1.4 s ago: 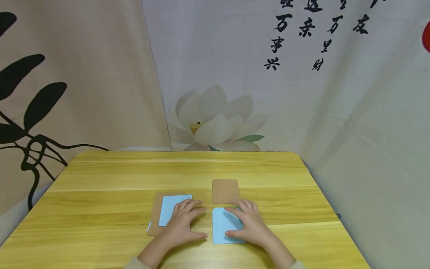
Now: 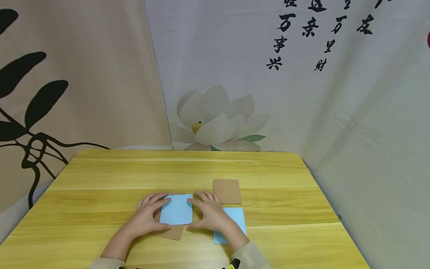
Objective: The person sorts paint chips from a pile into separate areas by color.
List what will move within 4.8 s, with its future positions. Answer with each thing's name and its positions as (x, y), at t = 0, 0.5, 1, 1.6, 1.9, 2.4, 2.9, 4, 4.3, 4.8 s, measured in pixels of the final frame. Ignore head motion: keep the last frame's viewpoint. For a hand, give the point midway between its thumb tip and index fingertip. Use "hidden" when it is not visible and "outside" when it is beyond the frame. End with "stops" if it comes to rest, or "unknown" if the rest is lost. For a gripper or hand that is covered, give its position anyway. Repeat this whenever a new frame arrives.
light blue square paint chip: (177, 209) (176, 211) (177, 211) (189, 212) (198, 214) (213, 220) (224, 224) (230, 225) stops
left hand: (168, 212) (168, 213) (169, 213) (181, 215) (190, 217) (205, 223) (217, 226) (219, 229) (212, 227) (191, 219)
right hand: (183, 212) (181, 212) (181, 212) (193, 214) (202, 217) (217, 223) (228, 226) (233, 227) (229, 225) (217, 223)

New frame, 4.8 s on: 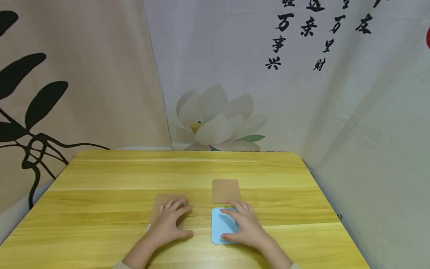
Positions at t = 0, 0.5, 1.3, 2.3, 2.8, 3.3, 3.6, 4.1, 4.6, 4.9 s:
brown square paint chip: (165, 205) (165, 205) (165, 205) (166, 210) (167, 210) (170, 209) (176, 208) (191, 206) (208, 201) (216, 198)
left hand: (190, 219) (176, 214) (162, 210) (160, 210) (161, 212) (163, 211) (170, 210) (185, 208) (200, 203) (208, 199)
right hand: (216, 223) (201, 221) (177, 216) (171, 213) (172, 213) (175, 212) (181, 211) (197, 208) (212, 204) (221, 200)

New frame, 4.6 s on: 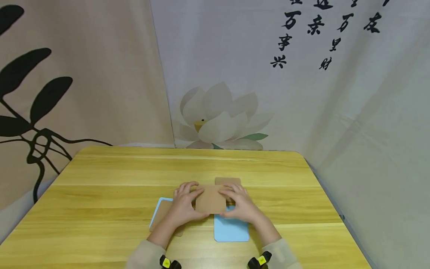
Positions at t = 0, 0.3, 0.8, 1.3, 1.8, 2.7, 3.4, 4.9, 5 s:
brown square paint chip: (211, 200) (219, 197) (226, 192) (227, 189) stops
brown square paint chip: (163, 215) (163, 215) (163, 215) (163, 215) (163, 215) (163, 215) (163, 215) (171, 221) (171, 220)
left hand: (203, 201) (211, 197) (218, 192) (219, 190) (220, 190) (214, 193) (203, 203) (164, 219) (163, 219)
right hand: (215, 202) (223, 199) (229, 193) (230, 191) (231, 191) (230, 192) (220, 198) (176, 221) (175, 223)

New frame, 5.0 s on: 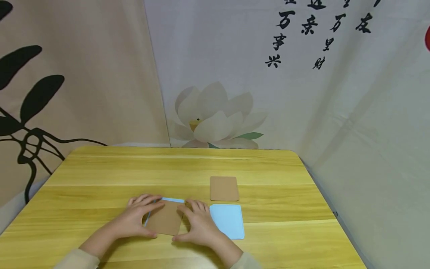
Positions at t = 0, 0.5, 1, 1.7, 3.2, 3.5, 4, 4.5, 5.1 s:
brown square paint chip: (165, 218) (165, 218) (165, 218) (171, 217) (207, 205) (213, 202) (220, 196) (223, 190) (225, 188)
left hand: (159, 219) (156, 218) (156, 219) (161, 218) (197, 205) (204, 202) unknown
right hand: (171, 222) (169, 222) (169, 221) (175, 220) (210, 207) (217, 203) (223, 197) (225, 192) (227, 189)

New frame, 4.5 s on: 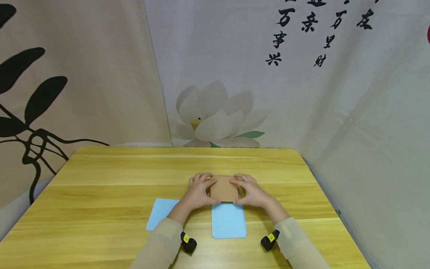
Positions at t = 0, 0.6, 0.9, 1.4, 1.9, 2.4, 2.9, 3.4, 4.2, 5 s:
left hand: (215, 189) (217, 187) (216, 188) (216, 187) (212, 187) (207, 192) (199, 196) (188, 201) (170, 209) (156, 214)
right hand: (227, 191) (229, 188) (230, 188) (229, 189) (227, 189) (223, 191) (216, 194) (208, 199) (186, 208) (171, 216)

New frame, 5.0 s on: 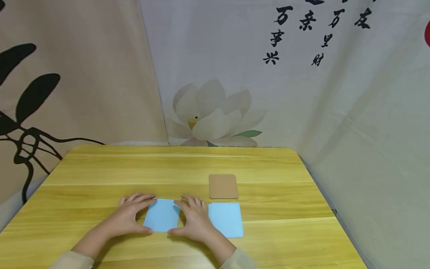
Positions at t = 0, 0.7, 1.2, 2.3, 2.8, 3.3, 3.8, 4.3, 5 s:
light blue square paint chip: (162, 215) (163, 215) (162, 216) (163, 216) (169, 216) (182, 216) (194, 216) (208, 216) (223, 218)
left hand: (152, 214) (151, 216) (150, 217) (152, 217) (159, 218) (171, 218) (183, 218) (197, 219) (212, 221)
right hand: (167, 216) (166, 219) (165, 218) (166, 218) (173, 217) (186, 217) (198, 218) (211, 220) (226, 221)

